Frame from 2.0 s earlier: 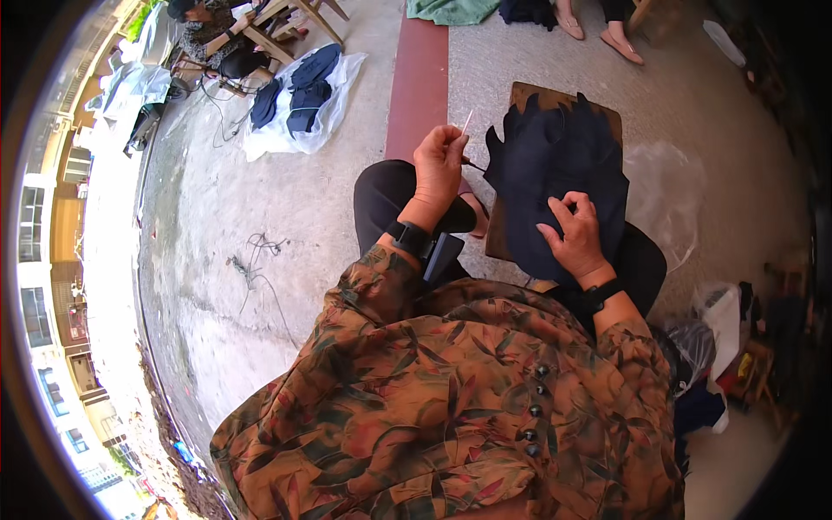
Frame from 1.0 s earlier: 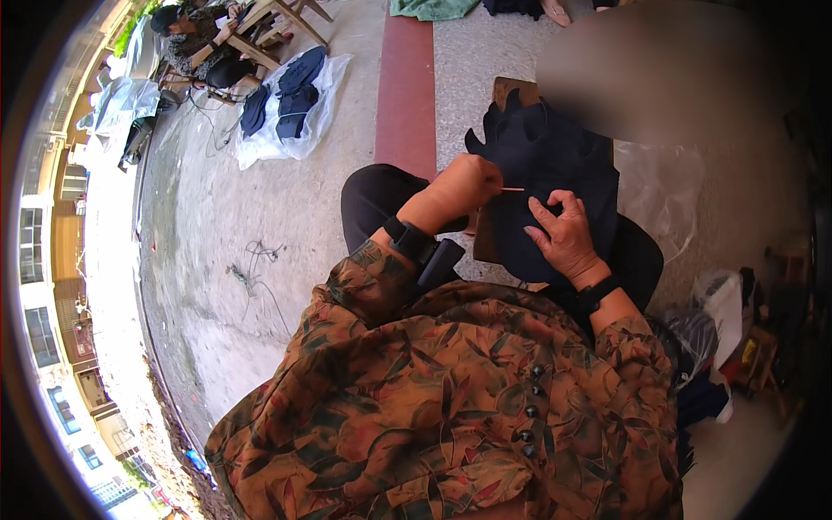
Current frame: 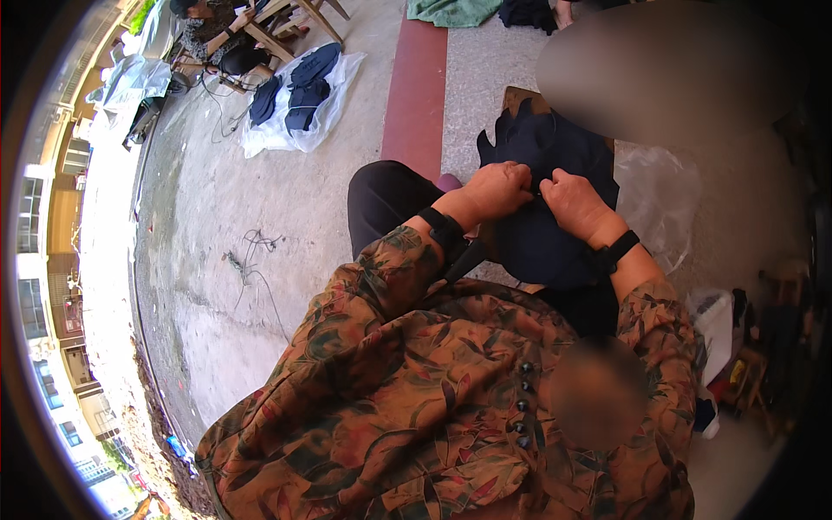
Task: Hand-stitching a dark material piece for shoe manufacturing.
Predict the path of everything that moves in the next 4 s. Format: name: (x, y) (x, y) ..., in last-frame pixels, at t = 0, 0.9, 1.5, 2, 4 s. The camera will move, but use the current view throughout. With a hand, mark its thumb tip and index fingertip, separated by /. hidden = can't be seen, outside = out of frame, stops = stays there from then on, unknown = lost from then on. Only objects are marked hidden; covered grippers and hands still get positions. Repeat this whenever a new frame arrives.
pink lacing needle: (537, 195) (531, 204) (561, 202) (548, 190) (588, 182)
left hand: (527, 198)/(522, 185) (526, 209)/(508, 186) (528, 211)/(511, 187) (539, 208)/(521, 186) (531, 219)/(528, 177)
right hand: (553, 196)/(553, 195) (547, 216)/(543, 215) (572, 203)/(578, 207) (551, 182)/(551, 188) (568, 183)/(565, 189)

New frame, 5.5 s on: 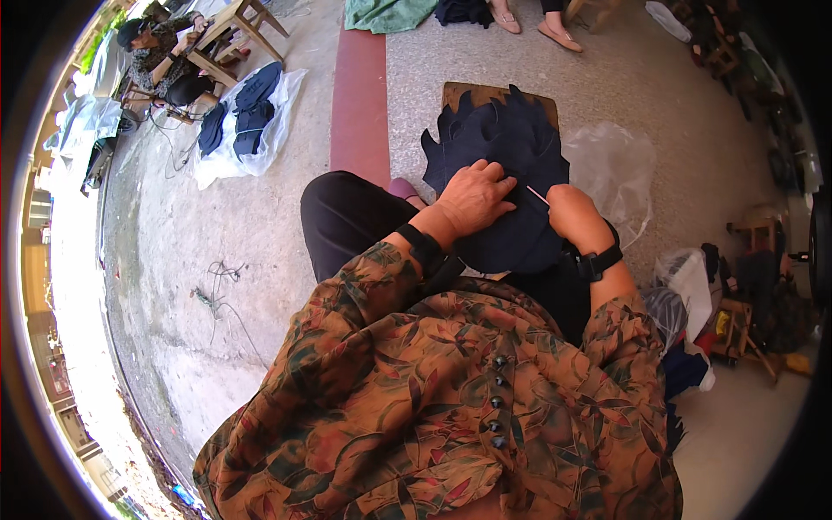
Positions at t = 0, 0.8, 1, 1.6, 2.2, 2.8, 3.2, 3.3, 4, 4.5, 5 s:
pink lacing needle: (538, 195) (521, 189) (508, 187) (506, 188) (505, 189) (491, 189) (490, 176) (494, 174) (522, 160) (508, 134) (498, 151)
dark navy fabric shoe upper: (510, 198) (507, 201) (498, 193) (492, 196) (503, 207) (499, 207) (497, 202) (499, 202) (500, 204) (501, 199) (494, 195)
left hand: (509, 209)/(514, 182) (507, 188)/(509, 181) (495, 184)/(492, 178) (494, 185)/(492, 179) (487, 192)/(486, 186) (468, 193)/(463, 189) (495, 181)/(493, 178) (499, 184)/(499, 180) (518, 175)/(520, 170) (495, 153)/(503, 138) (480, 165)/(484, 158)
right hand: (555, 205)/(555, 206) (528, 196)/(535, 196) (513, 192)/(519, 193) (498, 220)/(516, 187) (513, 224)/(532, 190) (514, 225)/(533, 190) (508, 222)/(529, 189) (508, 221)/(529, 188) (507, 221)/(526, 185) (510, 220)/(530, 187) (490, 197)/(508, 178)

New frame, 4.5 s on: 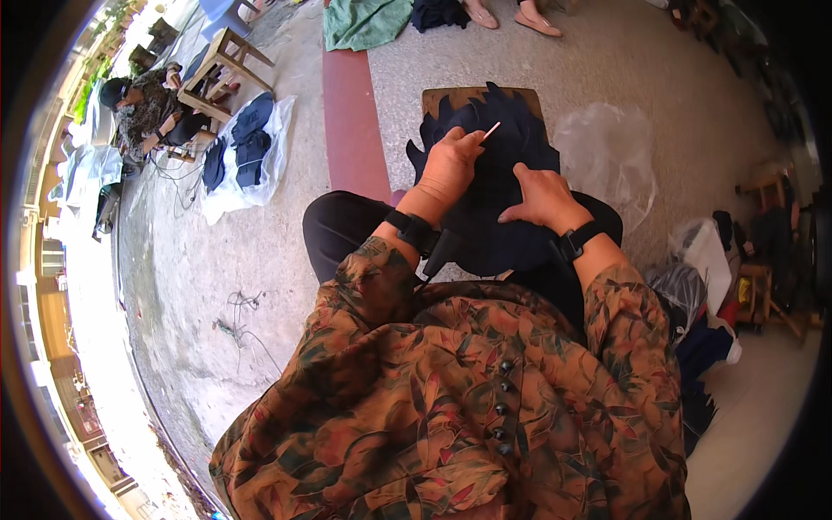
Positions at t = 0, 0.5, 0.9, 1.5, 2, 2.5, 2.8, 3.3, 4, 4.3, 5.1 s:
pink lacing needle: (490, 131) (484, 150) (449, 172) (457, 173) (465, 169) (486, 166) (493, 168) (486, 170) (486, 170) (482, 170) (470, 171)
left hand: (481, 153)/(485, 136) (468, 167)/(471, 159) (429, 182)/(437, 176) (432, 176)/(441, 177) (458, 170)/(461, 166) (468, 172)/(469, 163) (468, 172)/(468, 168) (468, 176)/(468, 172) (468, 175)/(466, 172) (467, 178)/(467, 176) (464, 161)/(469, 167)
right hand: (506, 218)/(522, 181) (483, 197)/(497, 176) (485, 199)/(481, 160) (488, 202)/(480, 165) (488, 200)/(481, 163) (496, 179)/(494, 159) (499, 166)/(496, 161) (495, 169)/(495, 168) (492, 163)/(491, 162) (487, 175)/(486, 174) (500, 168)/(491, 169)

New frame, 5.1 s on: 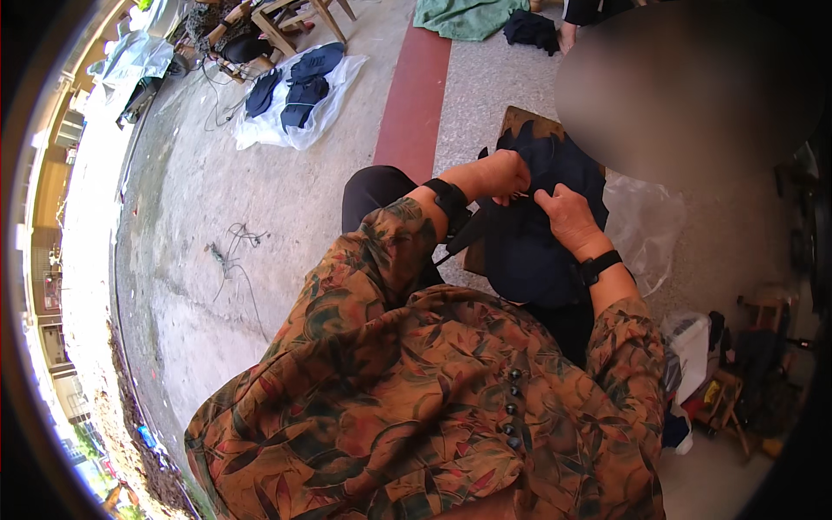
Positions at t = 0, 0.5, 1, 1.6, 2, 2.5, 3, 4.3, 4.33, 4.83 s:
left hand: (521, 184)/(523, 191) (520, 188)/(519, 193) (519, 196)/(514, 191) (515, 197)/(515, 199) stops
right hand: (551, 203)/(543, 201) (547, 201)/(543, 204) (545, 202)/(543, 199) (539, 205)/(543, 206) (543, 205)/(543, 208) (545, 205)/(543, 209) (544, 207)/(541, 206) (545, 212)/(543, 212) (546, 213)/(544, 213) (551, 220)/(550, 219)

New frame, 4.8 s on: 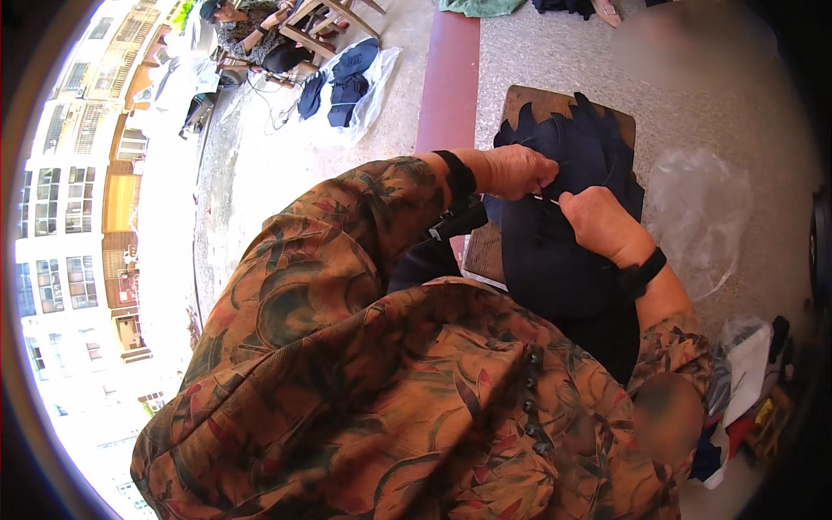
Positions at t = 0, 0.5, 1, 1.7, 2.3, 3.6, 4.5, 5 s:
pink lacing needle: (549, 200) (533, 192) (545, 202) (551, 208) (562, 219) (553, 188) (561, 210) (565, 201)
left hand: (535, 192)/(537, 183) (524, 180)/(529, 174) (529, 191)/(534, 185) (531, 195)/(536, 188) (543, 202)/(545, 193) (529, 205)/(538, 185) (531, 213)/(537, 193) (533, 203)/(538, 186)
right hand: (574, 211)/(572, 211) (549, 204)/(551, 206) (564, 219)/(570, 222) (566, 212)/(572, 219) (570, 232)/(581, 240) (549, 194)/(561, 199) (560, 215)/(571, 221) (569, 214)/(579, 218)

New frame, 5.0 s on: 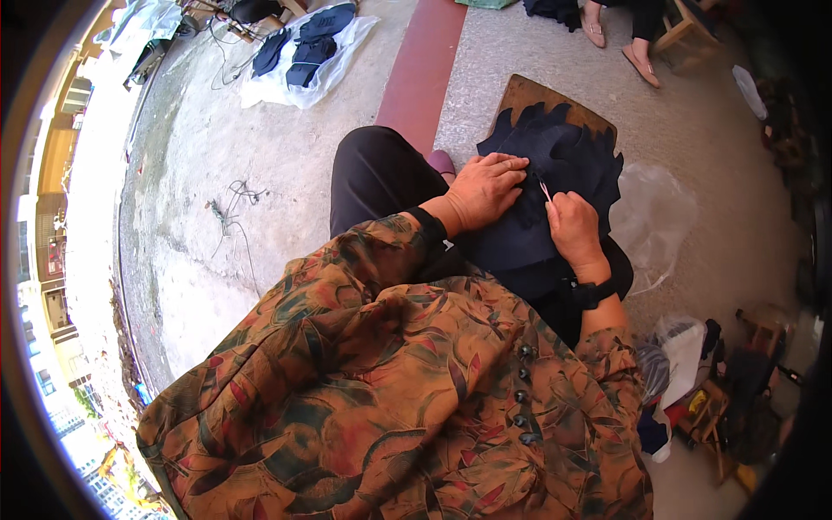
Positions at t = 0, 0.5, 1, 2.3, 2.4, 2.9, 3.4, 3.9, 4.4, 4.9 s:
left hand: (516, 189)/(523, 175) (532, 168)/(535, 164) stops

